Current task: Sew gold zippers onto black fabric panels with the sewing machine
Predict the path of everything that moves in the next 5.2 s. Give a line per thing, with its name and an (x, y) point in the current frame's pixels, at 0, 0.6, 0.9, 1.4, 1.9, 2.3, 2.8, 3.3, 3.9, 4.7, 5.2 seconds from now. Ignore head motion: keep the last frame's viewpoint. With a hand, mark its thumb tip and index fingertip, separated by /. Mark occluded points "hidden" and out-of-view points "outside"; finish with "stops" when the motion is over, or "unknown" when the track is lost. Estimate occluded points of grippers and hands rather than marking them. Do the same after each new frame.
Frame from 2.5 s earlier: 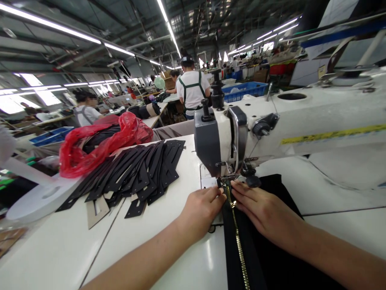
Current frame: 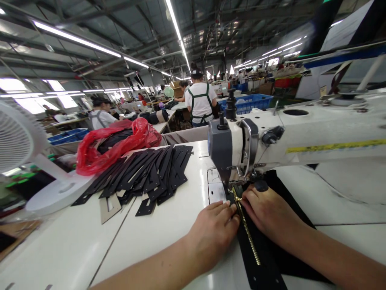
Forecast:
black fabric panel with gold zipper: (268, 230) (274, 235) (270, 234) (269, 216) (268, 208) (276, 228) (274, 218) (269, 216) (266, 210) (265, 204) (263, 208)
left hand: (240, 225)/(241, 219) (241, 244)/(246, 235) (240, 241)/(247, 234) (235, 262)/(249, 245) (245, 235)/(244, 235) (247, 271)/(250, 256) (251, 256)/(245, 222) (253, 253)/(244, 222) (250, 236)/(242, 213) (240, 220)/(237, 209) (239, 218)/(240, 205)
right hand: (245, 198)/(246, 203) (242, 204)/(244, 212) (247, 215)/(248, 224) (273, 252)/(256, 247) (262, 242)/(251, 239) (266, 273)/(247, 267) (257, 240)/(244, 213) (258, 237)/(242, 214) (252, 218)/(239, 202) (249, 197)/(236, 198) (241, 191)/(243, 193)

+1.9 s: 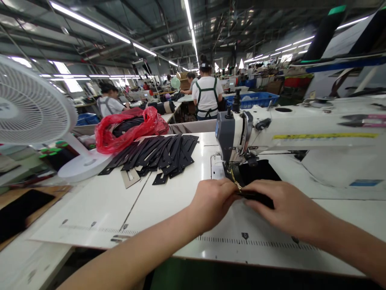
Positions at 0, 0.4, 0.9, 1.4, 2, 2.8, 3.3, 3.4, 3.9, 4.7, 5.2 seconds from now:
black fabric panel with gold zipper: (256, 177) (260, 192) (260, 189) (257, 188) (255, 183) (255, 181) (254, 185) (256, 185) (254, 182) (256, 177) (256, 174)
left hand: (238, 194)/(237, 195) (236, 216)/(240, 210) (240, 212)/(239, 192) (242, 210)/(238, 192) (241, 199)/(237, 186) (235, 192)/(234, 184) (234, 190)/(236, 182) (235, 189)/(237, 182) (231, 191)/(235, 185) (231, 190)/(235, 187) (229, 183)/(235, 184)
right hand: (248, 198)/(242, 197) (249, 218)/(237, 217) (246, 202)/(239, 185) (247, 200)/(237, 186) (244, 188)/(236, 179) (243, 175)/(233, 176) (238, 173)/(240, 176) (238, 171)/(241, 176) (239, 188)/(237, 176) (245, 196)/(234, 184) (244, 188)/(233, 178)

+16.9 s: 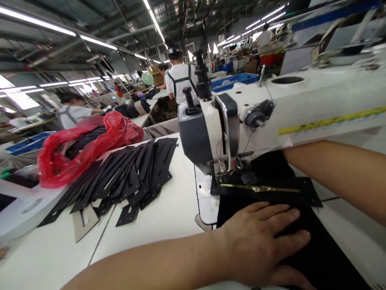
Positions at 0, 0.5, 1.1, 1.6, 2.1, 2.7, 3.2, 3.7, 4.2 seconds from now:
black fabric panel with gold zipper: (274, 205) (279, 199) (276, 210) (278, 207) (278, 207) (268, 208) (270, 205) (272, 204) (267, 202)
left hand: outside/(309, 234) (328, 270)/(315, 217) (216, 196)/(220, 191) (226, 185)/(218, 166) (220, 188)/(212, 168) (222, 197)/(221, 190) (220, 195)/(224, 195) (219, 198)/(223, 194) (220, 195)/(223, 193)

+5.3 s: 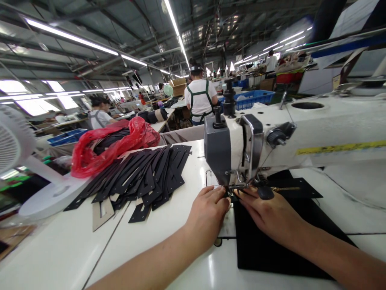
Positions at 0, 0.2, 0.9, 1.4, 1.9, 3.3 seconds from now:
black fabric panel with gold zipper: (280, 217) (279, 218) (279, 218) (281, 220) outside hidden
left hand: (230, 203)/(230, 205) (229, 203)/(231, 205) (228, 204)/(231, 206) (230, 206)/(232, 207) (248, 271)/(236, 246) unknown
right hand: (245, 199)/(234, 197) (245, 198)/(234, 196) (245, 198)/(234, 197) (243, 201)/(235, 190) outside/(280, 251) unknown

